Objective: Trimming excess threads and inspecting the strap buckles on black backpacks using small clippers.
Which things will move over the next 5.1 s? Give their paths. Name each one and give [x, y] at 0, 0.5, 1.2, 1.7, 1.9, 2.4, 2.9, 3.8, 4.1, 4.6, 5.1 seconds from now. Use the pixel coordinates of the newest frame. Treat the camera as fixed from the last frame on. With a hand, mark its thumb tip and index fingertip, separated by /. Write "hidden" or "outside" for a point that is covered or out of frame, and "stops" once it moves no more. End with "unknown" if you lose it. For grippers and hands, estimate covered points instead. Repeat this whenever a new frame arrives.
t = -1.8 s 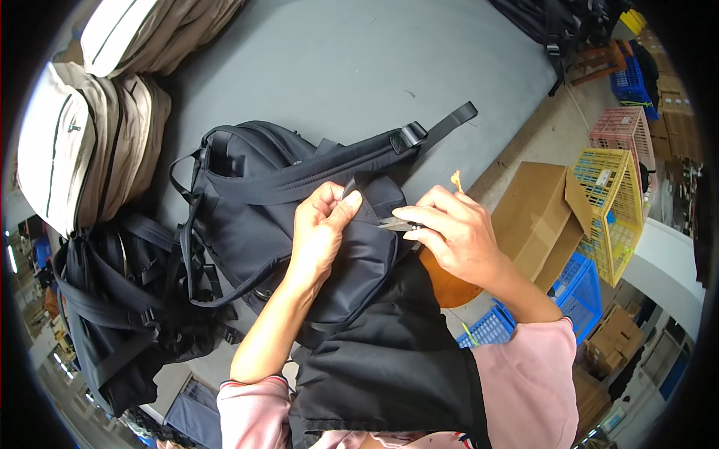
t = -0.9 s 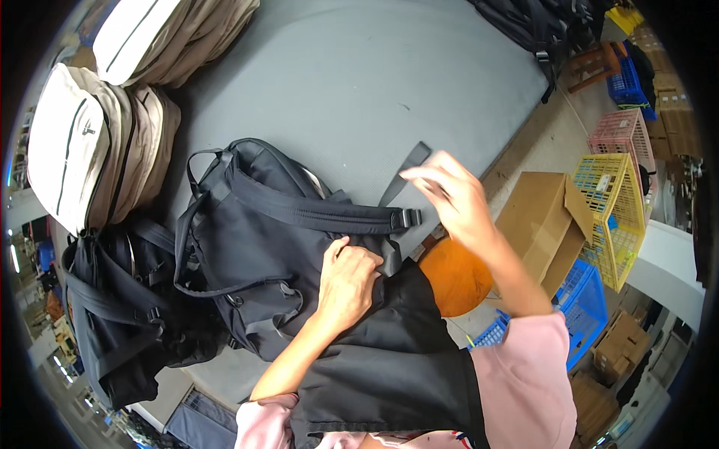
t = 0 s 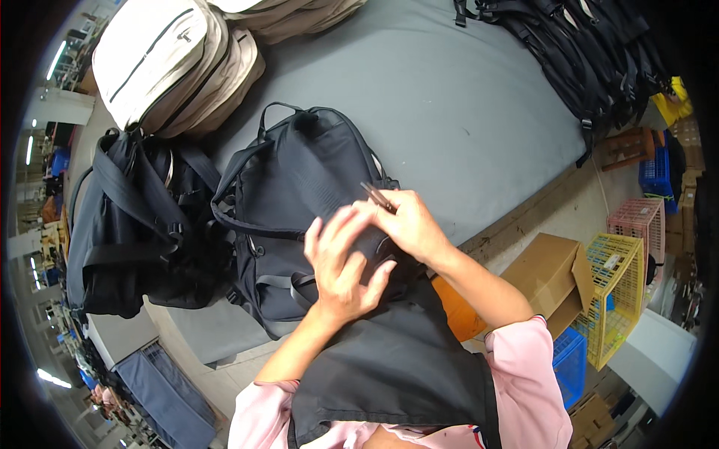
small thread clippers: [380, 200] [407, 237] [408, 243] [408, 243] [408, 241] [408, 231] [420, 246] [418, 246] [425, 244] [425, 250] [422, 250]
left hand: [385, 257]/[361, 255] [388, 261]/[382, 238] [395, 264]/[382, 235] [394, 265]/[382, 234] [396, 265]/[381, 236] [398, 263]/[386, 236] [390, 258]/[386, 232] [397, 263]/[393, 236] stops
right hand: [360, 209]/[370, 218] [410, 244]/[413, 225] [409, 248]/[414, 230] [409, 248]/[415, 231] [410, 247]/[414, 228] [405, 246]/[410, 230] [419, 252]/[422, 234] [420, 252]/[423, 234] [423, 247]/[424, 232] [422, 257]/[427, 238] [423, 257]/[425, 238]

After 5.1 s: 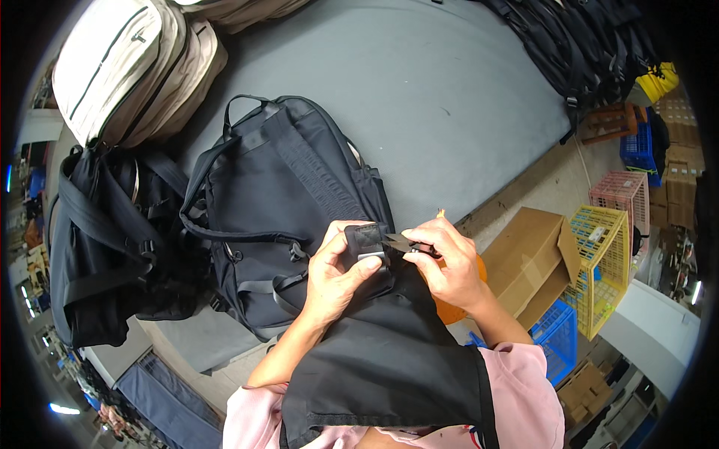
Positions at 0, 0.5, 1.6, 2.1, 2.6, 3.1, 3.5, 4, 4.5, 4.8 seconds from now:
small thread clippers: [409, 245] [423, 243] [406, 242] [399, 243] [402, 247] [400, 241] [395, 239] [391, 237] [399, 242] [398, 238]
left hand: [381, 261]/[377, 234] [386, 264]/[378, 236] [394, 258]/[370, 246] [385, 255]/[370, 235] [376, 247]/[373, 231] stops
right hand: [410, 252]/[411, 233] [416, 245]/[420, 229] [412, 250]/[413, 235] [392, 255]/[400, 238] [398, 257]/[409, 236] [398, 251]/[407, 232] [395, 248]/[405, 234] [395, 248]/[399, 230] [400, 249]/[405, 229] [403, 245]/[406, 227]

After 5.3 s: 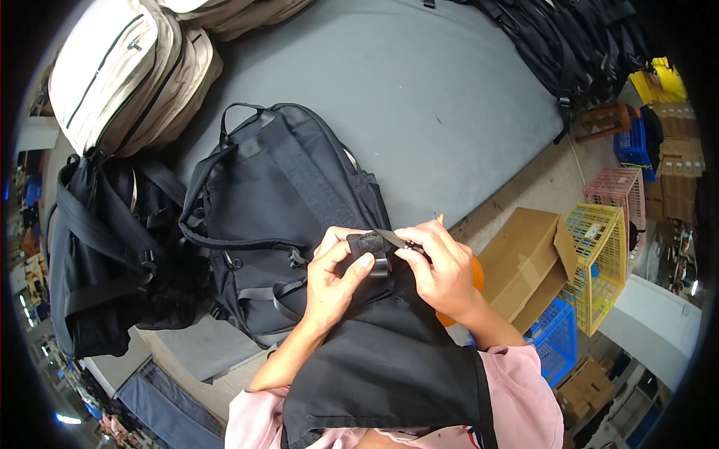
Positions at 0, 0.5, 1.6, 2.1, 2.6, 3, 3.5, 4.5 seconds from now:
black backpack: [284, 224] [285, 228] [265, 229] [266, 228] [263, 230] [265, 233] [287, 225] [286, 223]
small thread clippers: [402, 242] [399, 255] [348, 217] [373, 198] [345, 239] [357, 231] [385, 298] [402, 216]
left hand: [372, 258]/[374, 242] [368, 262]/[371, 252] [358, 296]/[344, 286] [336, 275]/[329, 251] [340, 276]/[330, 247] [333, 268]/[319, 240] [275, 227]/[254, 219] [367, 224]/[379, 228]
right hand: [404, 248]/[405, 234] [406, 260]/[402, 246] [324, 228]/[320, 213] [339, 219]/[350, 220] [352, 245]/[352, 228] [355, 242]/[357, 225] [393, 296]/[391, 288] [393, 215]/[401, 201]

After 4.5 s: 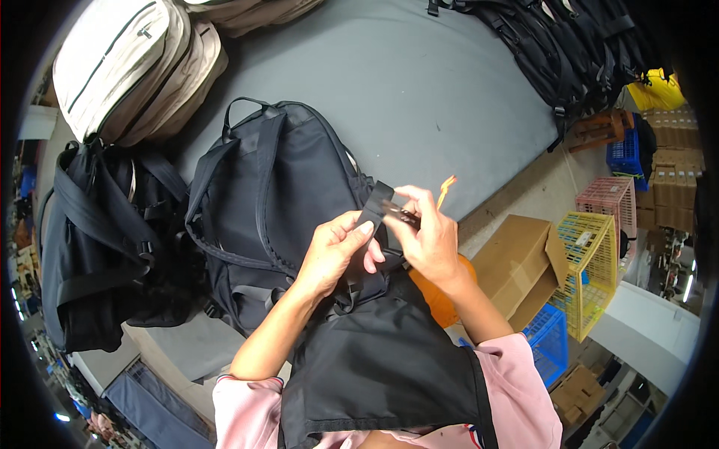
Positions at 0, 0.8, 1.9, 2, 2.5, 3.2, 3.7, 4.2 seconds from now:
black backpack: [290, 219] [291, 216] [283, 220] [283, 220] [284, 220] [282, 217] [291, 213] [267, 195]
small thread clippers: [404, 216] [414, 224] [396, 220] [395, 221] [404, 217] [416, 211] [336, 122] [329, 108]
left hand: [370, 223]/[381, 227] [365, 221]/[375, 219] [369, 229]/[375, 210] [369, 232]/[374, 214] [371, 240]/[378, 222] [372, 232]/[376, 213] [297, 111]/[303, 93] [299, 100]/[286, 106]

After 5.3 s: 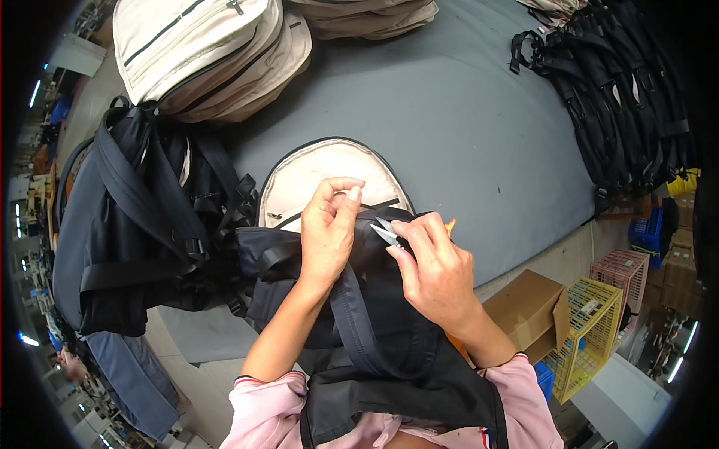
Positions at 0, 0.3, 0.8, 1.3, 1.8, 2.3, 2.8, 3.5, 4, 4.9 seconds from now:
black backpack: [348, 275] [349, 276] [350, 274] [350, 274] [351, 269] [365, 227] [354, 234] [626, 181] [611, 186] [549, 164]
small thread clippers: [390, 235] [387, 234] [398, 241] [393, 236] [402, 231] [502, 206] [434, 179] [669, 281] [563, 193] [435, 180]
black backpack: [118, 224] [118, 224] [118, 224] [118, 224] [118, 224] [118, 224] [118, 224] [118, 224] [118, 224] [103, 236]
left hand: [359, 189]/[360, 183] [359, 190]/[361, 184] [365, 193]/[367, 189] [367, 193]/[367, 189] [370, 191]/[374, 186] [310, 177]/[298, 145] [286, 254]/[274, 227] [473, 113]/[476, 7] [475, 212]/[486, 180] [138, 315]/[110, 277]
right hand: [399, 250]/[400, 230] [390, 248]/[397, 224] [397, 248]/[402, 229] [398, 245]/[400, 226] [407, 242]/[407, 225] [488, 196]/[481, 200] [412, 198]/[421, 187] [641, 271]/[660, 259] [580, 198]/[585, 177] [420, 184]/[412, 182]

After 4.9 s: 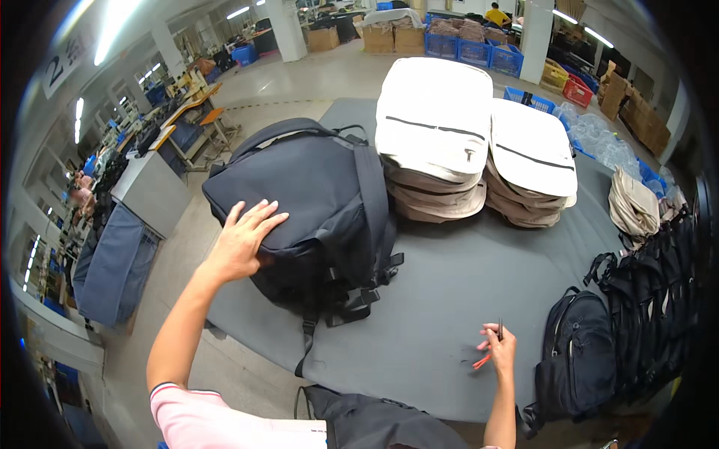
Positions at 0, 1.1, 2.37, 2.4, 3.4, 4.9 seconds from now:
small thread clippers: [500, 331] [488, 328] [475, 270] [475, 270] [475, 265] [480, 265]
black backpack: [294, 191] [428, 345] [429, 337] stops
left hand: [267, 254]/[281, 215] [463, 282]/[466, 269] [462, 259]/[465, 259] [462, 259]/[465, 259] [464, 249]/[463, 256] [467, 253]/[462, 261]
right hand: [489, 329]/[485, 326] [481, 324]/[481, 324] [477, 275]/[478, 266] [477, 275]/[478, 267] [467, 271]/[466, 269] [482, 270]/[482, 262]

